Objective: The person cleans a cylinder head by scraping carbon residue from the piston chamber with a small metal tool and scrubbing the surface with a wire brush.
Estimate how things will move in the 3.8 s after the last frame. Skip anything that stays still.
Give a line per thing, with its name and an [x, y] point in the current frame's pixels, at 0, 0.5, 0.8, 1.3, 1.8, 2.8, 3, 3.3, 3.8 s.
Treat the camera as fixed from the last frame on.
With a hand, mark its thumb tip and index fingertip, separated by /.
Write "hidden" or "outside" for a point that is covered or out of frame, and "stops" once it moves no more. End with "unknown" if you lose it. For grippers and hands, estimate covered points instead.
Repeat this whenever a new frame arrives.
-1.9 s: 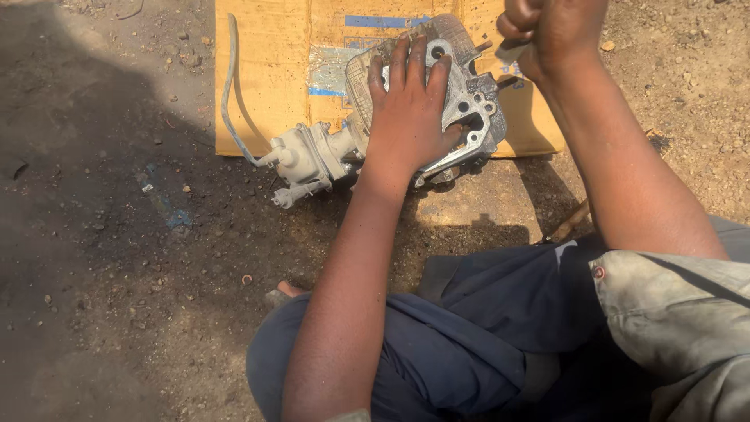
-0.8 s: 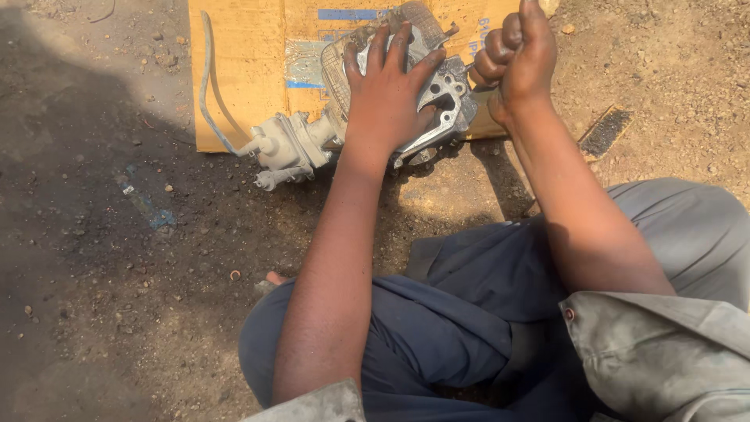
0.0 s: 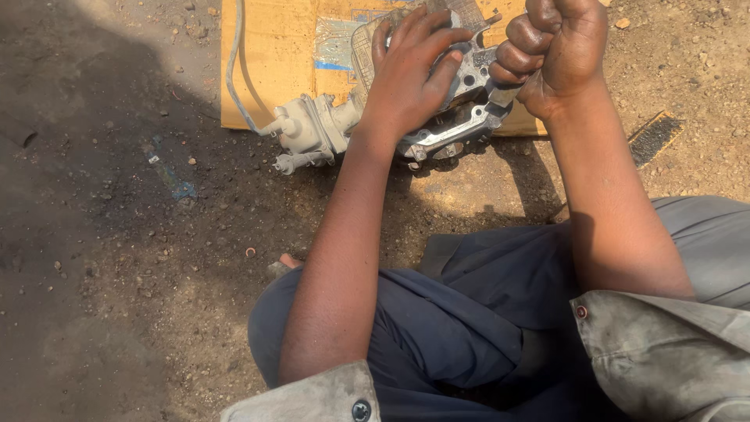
small flat metal scraper blade: [504, 94] [464, 88] [475, 59] outside [451, 34] [446, 2] [446, 9] stops
left hand: [454, 64]/[463, 35] outside [379, 38]/[356, 11] [416, 60]/[352, 10] [414, 49]/[430, 29] [433, 20]/outside [435, 23]/[443, 3] [434, 19]/outside [436, 15]/outside
right hand: outside/[557, 38] [511, 8]/[515, 42] [487, 37]/outside outside [470, 20]/outside [467, 14]/outside [464, 12]/outside [463, 12]/outside outside

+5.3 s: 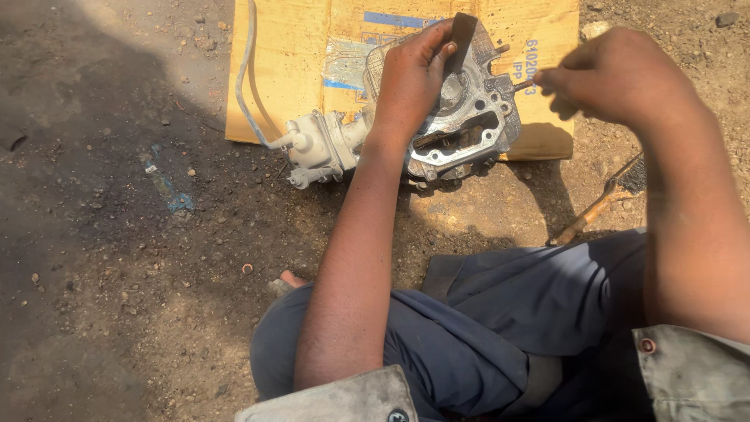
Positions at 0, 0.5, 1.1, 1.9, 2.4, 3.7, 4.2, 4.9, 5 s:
small flat metal scraper blade: [459, 42] [478, 45] [472, 47] [456, 42] [463, 49] [466, 52] [466, 38] [475, 47] [469, 46]
wire brush with wooden handle: [614, 191] [644, 188] hidden outside outside outside [741, 19] outside outside
left hand: [455, 48]/[467, 24] [465, 47]/[471, 20] [468, 53]/[474, 31] [450, 47]/[457, 33] [456, 52]/[458, 42] [457, 55]/[463, 35] [455, 52]/[463, 25] [454, 60]/[465, 34] [453, 56]/[461, 35]
right hand: [552, 84]/[562, 90] [567, 205]/[569, 204] [578, 88]/[626, 31] [586, 96]/[634, 30] [581, 98]/[617, 47] [578, 93]/[625, 43] [541, 115]/[573, 56] [562, 114]/[609, 48] [582, 110]/[645, 52]

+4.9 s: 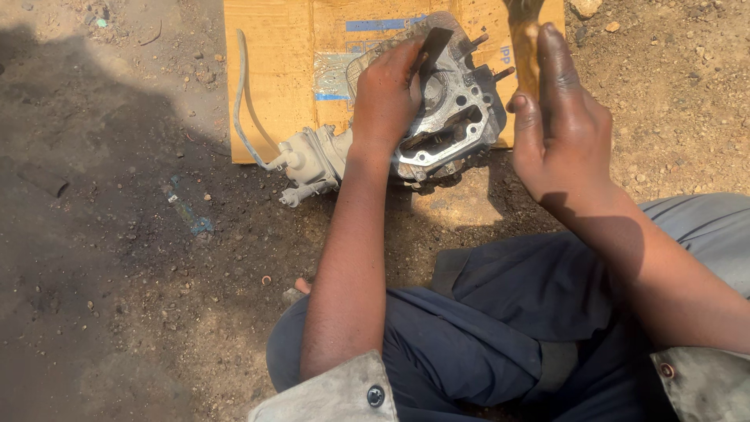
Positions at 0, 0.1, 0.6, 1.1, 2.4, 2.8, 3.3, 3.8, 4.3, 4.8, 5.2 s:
small flat metal scraper blade: [434, 49] [429, 49] [426, 51] [431, 50] [419, 50] [421, 52] [426, 48] [416, 49] [425, 50] [436, 45] [430, 46]
wire brush with wooden handle: [525, 33] [543, 37] [553, 34] [515, 33] [538, 37] [456, 52] [529, 23] [524, 36] [533, 37] [486, 43] [535, 40]
right hand: [518, 103]/[544, 34] [531, 98]/[573, 35] [541, 87]/[583, 28] [517, 96]/[537, 30] [533, 84]/[561, 23] [489, 121]/[487, 63] [528, 83]/[554, 14] [524, 93]/[543, 32] [534, 87]/[556, 32] [494, 104]/[510, 49] [528, 88]/[565, 33]

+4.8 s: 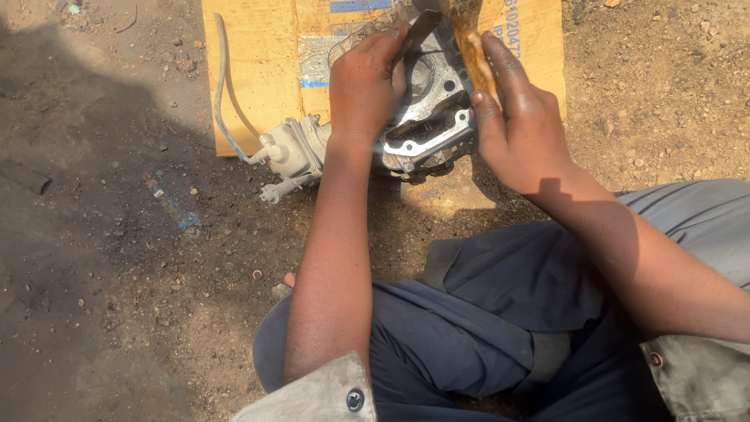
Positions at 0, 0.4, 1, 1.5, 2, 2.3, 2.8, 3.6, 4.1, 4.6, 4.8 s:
small flat metal scraper blade: [420, 32] [414, 33] [422, 40] [420, 39] [421, 37] [413, 36] [415, 36] [413, 38] [407, 34] [400, 50] [398, 38]
wire brush with wooden handle: [468, 29] [519, 26] [491, 24] [557, 22] [531, 27] [491, 32] [524, 26] [556, 23] [461, 33] [443, 31] [457, 29]
left hand: [402, 52]/[410, 21] [404, 44]/[404, 24] [402, 53]/[407, 33] [406, 50]/[408, 31] [406, 50]/[410, 29] [404, 48]/[403, 30] [404, 44]/[407, 24] [399, 47]/[400, 31] [400, 47]/[402, 32] [392, 44]/[389, 39] [388, 46]/[384, 44]
right hand: [480, 95]/[493, 36] [513, 78]/[550, 17] [493, 78]/[506, 21] [546, 45]/outside [512, 79]/[542, 31] [496, 91]/[512, 35] [521, 68]/[548, 16] [538, 67]/[574, 15] [493, 96]/[497, 47] [479, 75]/[469, 31] [502, 53]/[489, 27]

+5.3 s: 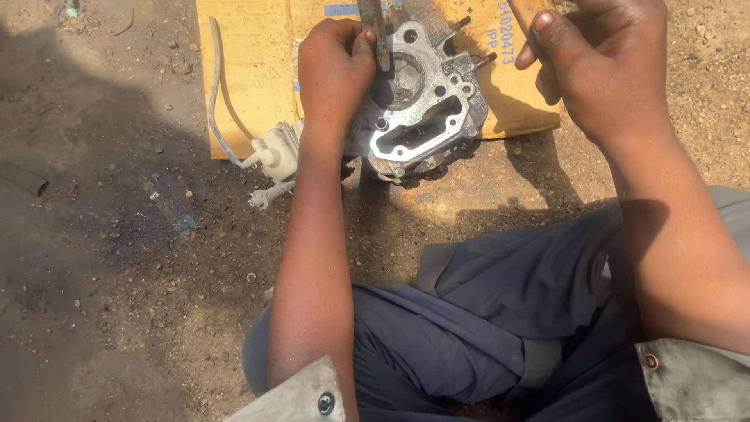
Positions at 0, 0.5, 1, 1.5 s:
small flat metal scraper blade: [375, 33] [408, 53] [401, 70] [407, 69]
wire brush with wooden handle: [530, 12] [540, 8] [540, 12] [475, 28]
left hand: [372, 32]/[368, 31] [401, 70]/[393, 66] [399, 82]/[392, 81] [405, 85]/[393, 89]
right hand: [533, 32]/outside [534, 39]/outside [536, 44]/outside [484, 111]/[486, 58]

